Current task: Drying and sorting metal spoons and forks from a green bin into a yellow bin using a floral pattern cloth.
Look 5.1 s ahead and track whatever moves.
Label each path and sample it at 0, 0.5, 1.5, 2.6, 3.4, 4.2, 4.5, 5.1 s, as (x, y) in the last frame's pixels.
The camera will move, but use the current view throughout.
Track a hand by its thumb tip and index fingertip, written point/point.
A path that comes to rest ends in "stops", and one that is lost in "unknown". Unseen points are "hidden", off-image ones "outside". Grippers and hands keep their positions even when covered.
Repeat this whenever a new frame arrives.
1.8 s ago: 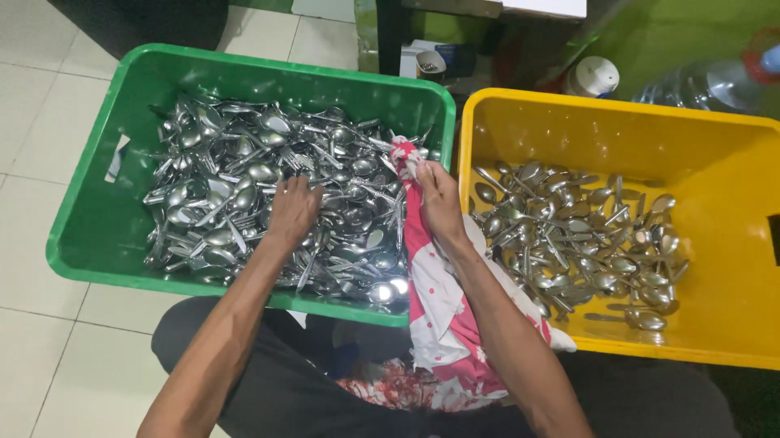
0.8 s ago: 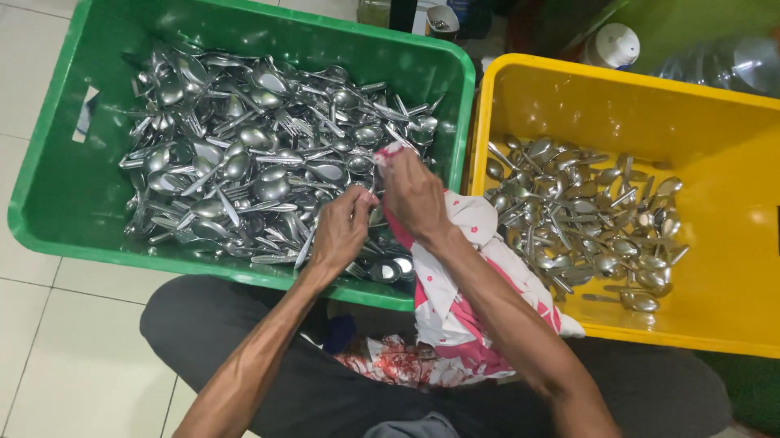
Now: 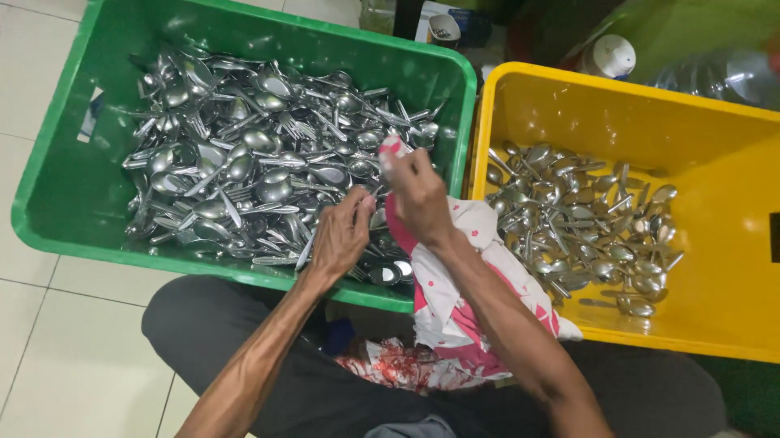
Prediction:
metal spoon: (377, 190) (380, 195) (380, 185) (368, 192) (396, 159) (368, 185) (358, 181) (327, 175)
left hand: (369, 201)/(373, 211) (371, 202)/(375, 216) (373, 200)/(380, 209) (358, 178)/(362, 190) (394, 191)/(383, 196) (364, 162)/(347, 145) (342, 147)/(364, 173) (289, 129)/(317, 112)
right hand: (386, 173)/(376, 160) (391, 167)/(385, 163) (402, 161)/(398, 159) (393, 183)/(398, 186) (402, 166)/(413, 167) (371, 202)/(371, 184) (363, 202)/(360, 218) (365, 223)/(361, 234)

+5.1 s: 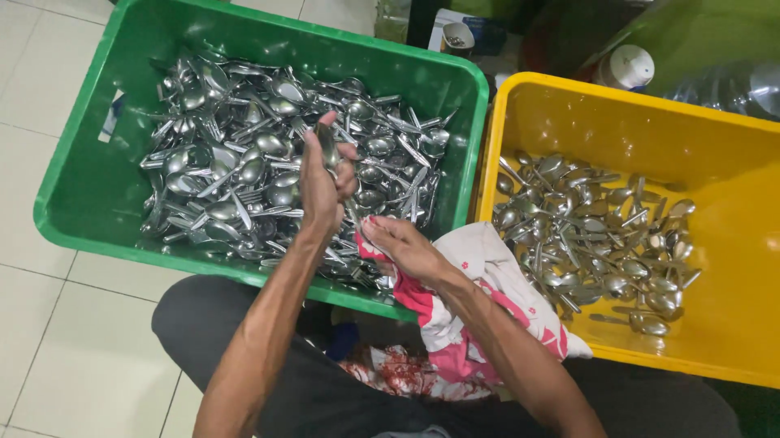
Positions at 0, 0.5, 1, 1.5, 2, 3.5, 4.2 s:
metal spoon: (338, 176) (370, 219) (365, 197) (375, 206) hidden (360, 193) (334, 159)
left hand: (302, 130)/(330, 114) (363, 164)/(393, 158) (346, 172)/(367, 168) (353, 167)/(410, 163) (379, 176)/(403, 174) (340, 148)/(355, 138) (340, 134)/(375, 156)
right hand: (373, 224)/(369, 235) (374, 190)/(374, 192) (411, 172)/(408, 164) (376, 197)/(371, 191) (375, 190)/(372, 184) (366, 219)/(359, 222) (383, 215)/(374, 211)

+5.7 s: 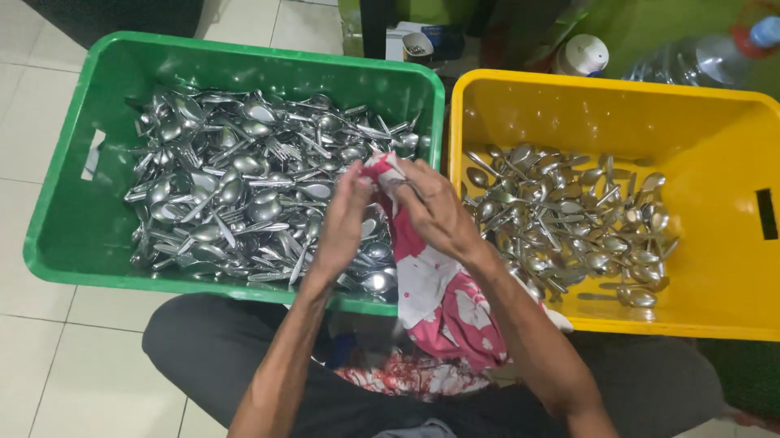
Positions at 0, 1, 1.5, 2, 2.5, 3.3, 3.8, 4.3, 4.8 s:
pink and white floral cloth: (441, 277) (490, 419) (532, 386) (487, 341) (598, 281) (476, 249) (479, 252) (476, 268) (472, 263)
left hand: (373, 180)/(374, 174) (355, 358)/(376, 292) (479, 404)/(489, 389) (478, 387)/(450, 278) (567, 387)/(597, 358) (304, 196)/(299, 193) (295, 183)/(293, 172) (334, 210)/(349, 219) (338, 211)/(351, 221)
right hand: (398, 184)/(379, 178) (716, 410)/(681, 353) (583, 324)/(544, 280) (506, 347)/(514, 303) (689, 23)/(623, 49) (409, 140)/(399, 157) (406, 144)/(398, 144) (359, 176)/(356, 170) (366, 165)/(373, 170)

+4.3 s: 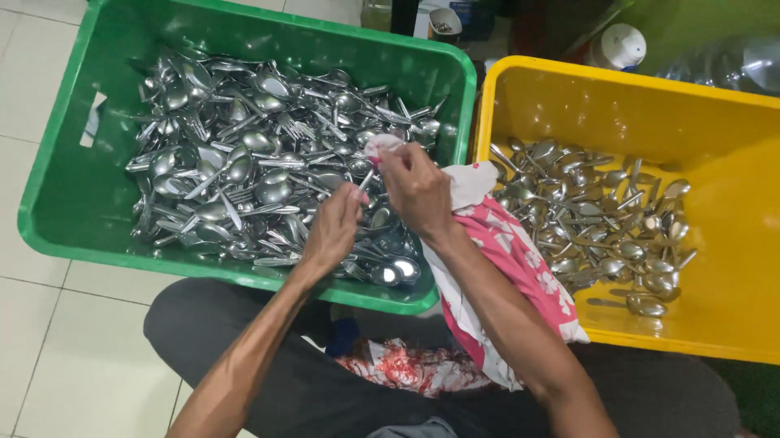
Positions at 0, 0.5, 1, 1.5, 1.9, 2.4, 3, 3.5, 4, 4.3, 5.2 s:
pink and white floral cloth: (497, 268) (492, 262) (492, 263) (495, 272) (495, 273) (486, 268) (486, 268) (489, 276) (485, 272) (487, 275) (479, 274)
metal spoon: (367, 180) (370, 180) (371, 165) (366, 188) (367, 187) (380, 176) (409, 161) (392, 176) (368, 173) (344, 174) (363, 178)
left hand: (353, 194)/(367, 206) (357, 196)/(369, 208) (342, 192)/(362, 200) (356, 198)/(366, 213) (365, 199)/(364, 208) (351, 192)/(354, 207) (425, 215)/(426, 208) (401, 196)/(384, 173) (350, 170)/(355, 150) (329, 155)/(335, 156) (351, 156)/(354, 159)
right hand: (383, 161)/(379, 154) (389, 150)/(397, 155) (427, 133)/(425, 135) (384, 165)/(376, 151) (375, 170)/(370, 163) (425, 136)/(411, 146) (430, 136)/(426, 139) (396, 155)/(393, 158) (410, 157)/(401, 172) (390, 169)/(380, 153) (373, 200)/(361, 198)

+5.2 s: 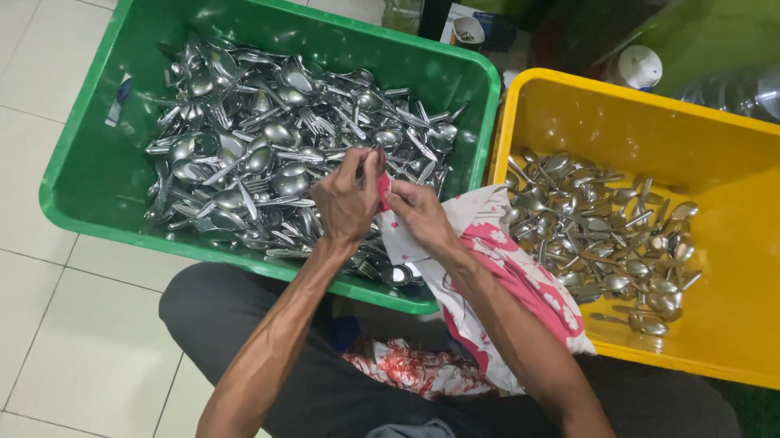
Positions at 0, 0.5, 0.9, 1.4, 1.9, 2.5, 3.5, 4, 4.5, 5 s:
pink and white floral cloth: (490, 277) (486, 275) (489, 274) (490, 281) (493, 278) (503, 271) (498, 278) (507, 277) (509, 276) (500, 273)
metal spoon: (380, 176) (342, 174) (362, 182) (355, 178) (358, 142) (394, 174) (379, 234) (365, 205) (327, 183) hidden
left hand: (370, 154)/(373, 158) (310, 126)/(320, 130) (337, 132)/(346, 136) (330, 130)/(336, 131) (354, 164)/(374, 165) (375, 188)/(393, 190) (371, 156)/(401, 156) (353, 169)/(368, 161) (293, 152)/(293, 138) (469, 91)/(465, 65)
right hand: (388, 199)/(377, 196) (374, 220)/(380, 232) (394, 194)/(381, 190) (374, 222)/(371, 228) (410, 187)/(413, 180) (442, 143)/(438, 142) (378, 189)/(383, 205) (371, 207)/(359, 190) (370, 212)/(375, 204) (369, 229)/(382, 222)

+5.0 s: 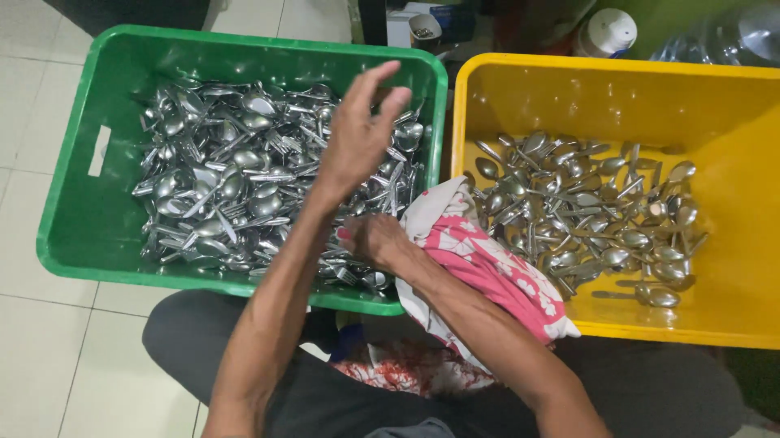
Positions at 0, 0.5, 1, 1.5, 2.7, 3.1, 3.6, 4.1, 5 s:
pink and white floral cloth: (481, 268) (486, 268) (482, 267) (485, 271) (483, 271) (433, 273) (409, 282) (415, 289) (417, 280)
metal spoon: hidden hidden hidden hidden (266, 127) (289, 197) (301, 181) (314, 186) (314, 178)
left hand: (394, 96)/(390, 69) (273, 97)/(283, 97) (339, 111)/(342, 113) (331, 101)/(335, 99) (263, 137)/(264, 138) (255, 164)/(253, 169) (293, 167)/(298, 171) (300, 161)/(308, 163) (278, 143)/(281, 145)
right hand: (343, 240)/(357, 231) (348, 240)/(355, 236) (340, 242)/(347, 236) (343, 243)/(351, 241) (343, 214)/(339, 208) (373, 166)/(367, 176) (314, 197)/(317, 209) (333, 215)/(346, 233) (393, 180)/(379, 200)

